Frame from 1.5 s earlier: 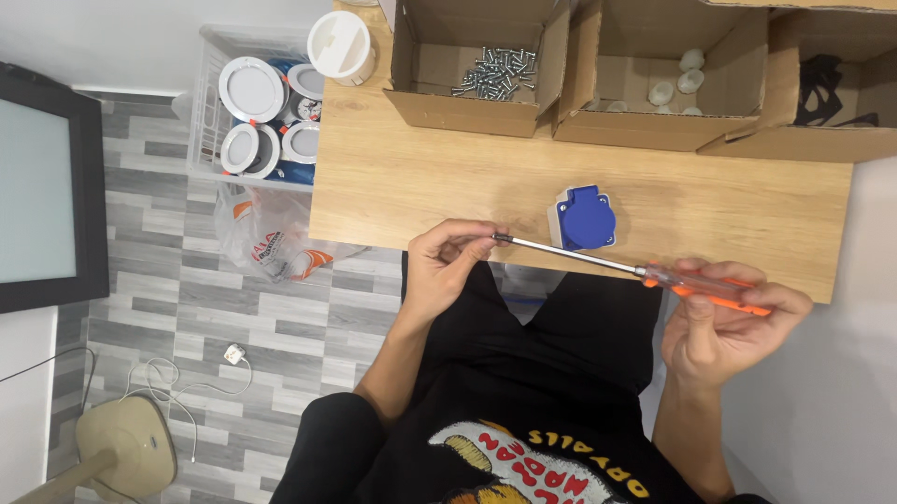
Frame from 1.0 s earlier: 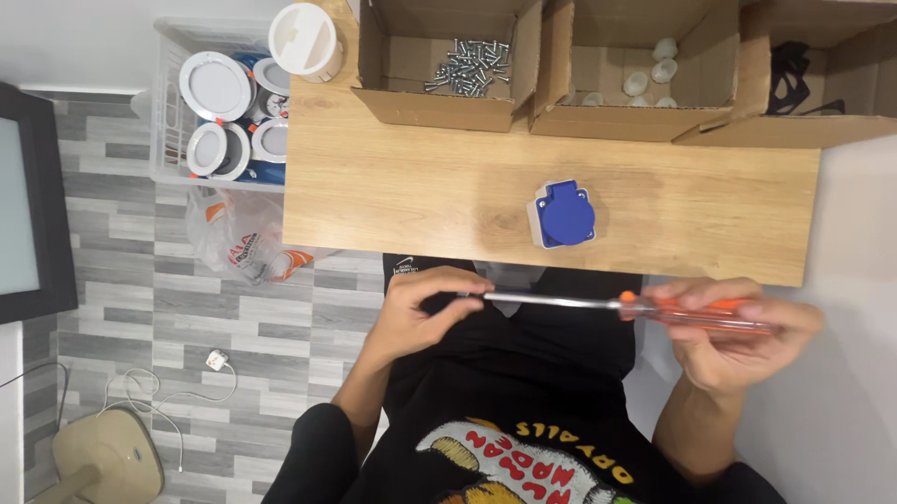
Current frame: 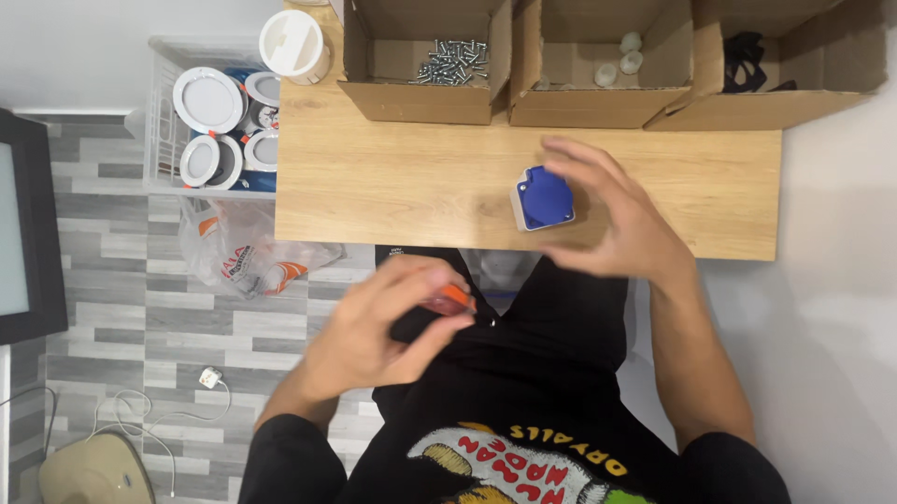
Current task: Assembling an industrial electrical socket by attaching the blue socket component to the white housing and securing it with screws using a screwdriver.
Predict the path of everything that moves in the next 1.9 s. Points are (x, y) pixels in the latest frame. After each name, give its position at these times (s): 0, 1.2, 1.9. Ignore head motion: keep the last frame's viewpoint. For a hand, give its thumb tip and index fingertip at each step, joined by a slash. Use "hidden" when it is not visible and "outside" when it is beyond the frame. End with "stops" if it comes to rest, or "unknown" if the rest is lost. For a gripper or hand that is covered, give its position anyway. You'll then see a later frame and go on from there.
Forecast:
orange-handled screwdriver: (454, 300) (564, 180) hidden
left hand: (460, 320)/(450, 272) (528, 176)/(601, 157) (583, 125)/(551, 133)
right hand: (535, 248)/(540, 161) (531, 225)/(549, 165) (529, 223)/(555, 153)

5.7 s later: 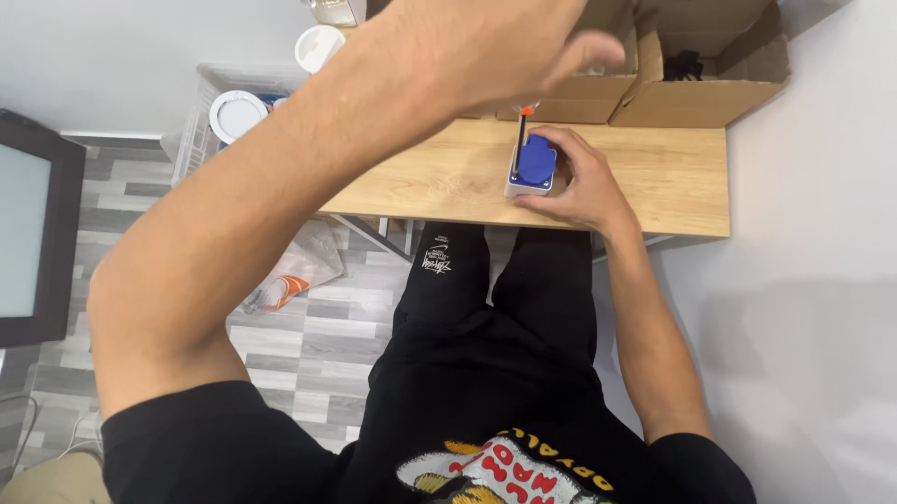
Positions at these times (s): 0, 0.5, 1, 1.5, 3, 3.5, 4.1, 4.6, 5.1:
orange-handled screwdriver: (526, 112) (536, 117) (523, 115) (530, 98) (544, 88) (516, 46) (431, 148) (435, 150) (447, 145)
blue socket with white housing: (533, 165) (532, 165) (531, 164) (531, 163) (528, 173) (528, 166) (550, 147) stops
left hand: (521, 52)/(575, 29) (485, 90)/(530, 107) (561, 49)/(505, 54) (513, 85)/(545, 73) (527, 51)/(586, 76) (505, 4)/(567, 11) (493, 159)/(493, 136) (493, 176)/(493, 152) (539, 181)/(536, 117)
right hand: (514, 201)/(529, 133) (513, 199)/(528, 133) (515, 199)/(526, 131) (512, 200)/(527, 129) (512, 198)/(524, 151) (508, 200)/(526, 134) (524, 173)/(571, 120) (529, 177)/(568, 124) (528, 179)/(567, 126)

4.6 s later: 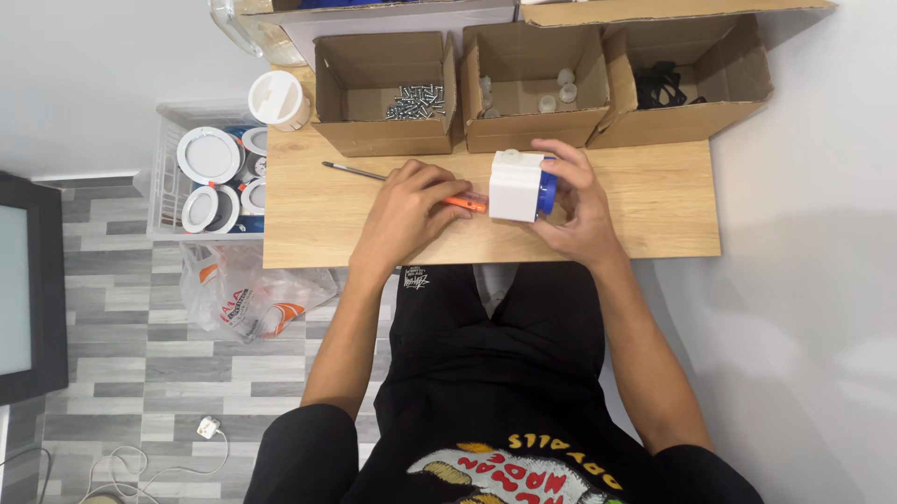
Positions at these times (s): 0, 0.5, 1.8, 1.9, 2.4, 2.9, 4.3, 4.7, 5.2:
blue socket with white housing: (521, 186) (521, 192) (521, 189) (519, 193) (514, 201) (505, 201) (249, 206) (275, 201) hidden
left hand: (471, 215)/(469, 189) (519, 225)/(508, 160) (500, 214)/(510, 193) (497, 214)/(509, 202) (516, 225)/(507, 157) (512, 228)/(506, 187) (261, 201)/(229, 201) (292, 202)/(271, 187) (166, 65)/(163, 60)
right hand: (508, 217)/(543, 164) (508, 219)/(542, 165) (549, 209)/(539, 149) (535, 211)/(541, 155) (511, 231)/(541, 171) (508, 230)/(534, 159) (513, 215)/(512, 183) (507, 219)/(505, 187) (514, 216)/(509, 186)

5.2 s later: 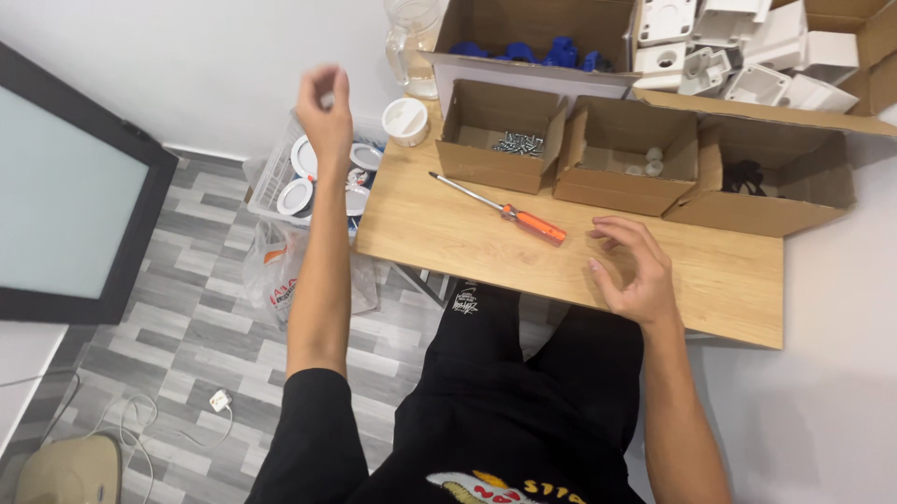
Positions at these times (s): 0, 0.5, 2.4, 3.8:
blue socket component: hidden hidden (561, 47) (591, 292)
right hand: (593, 256)/(596, 228) (598, 258)/(602, 231) (592, 244)/(599, 222) (754, 183)/(754, 183)

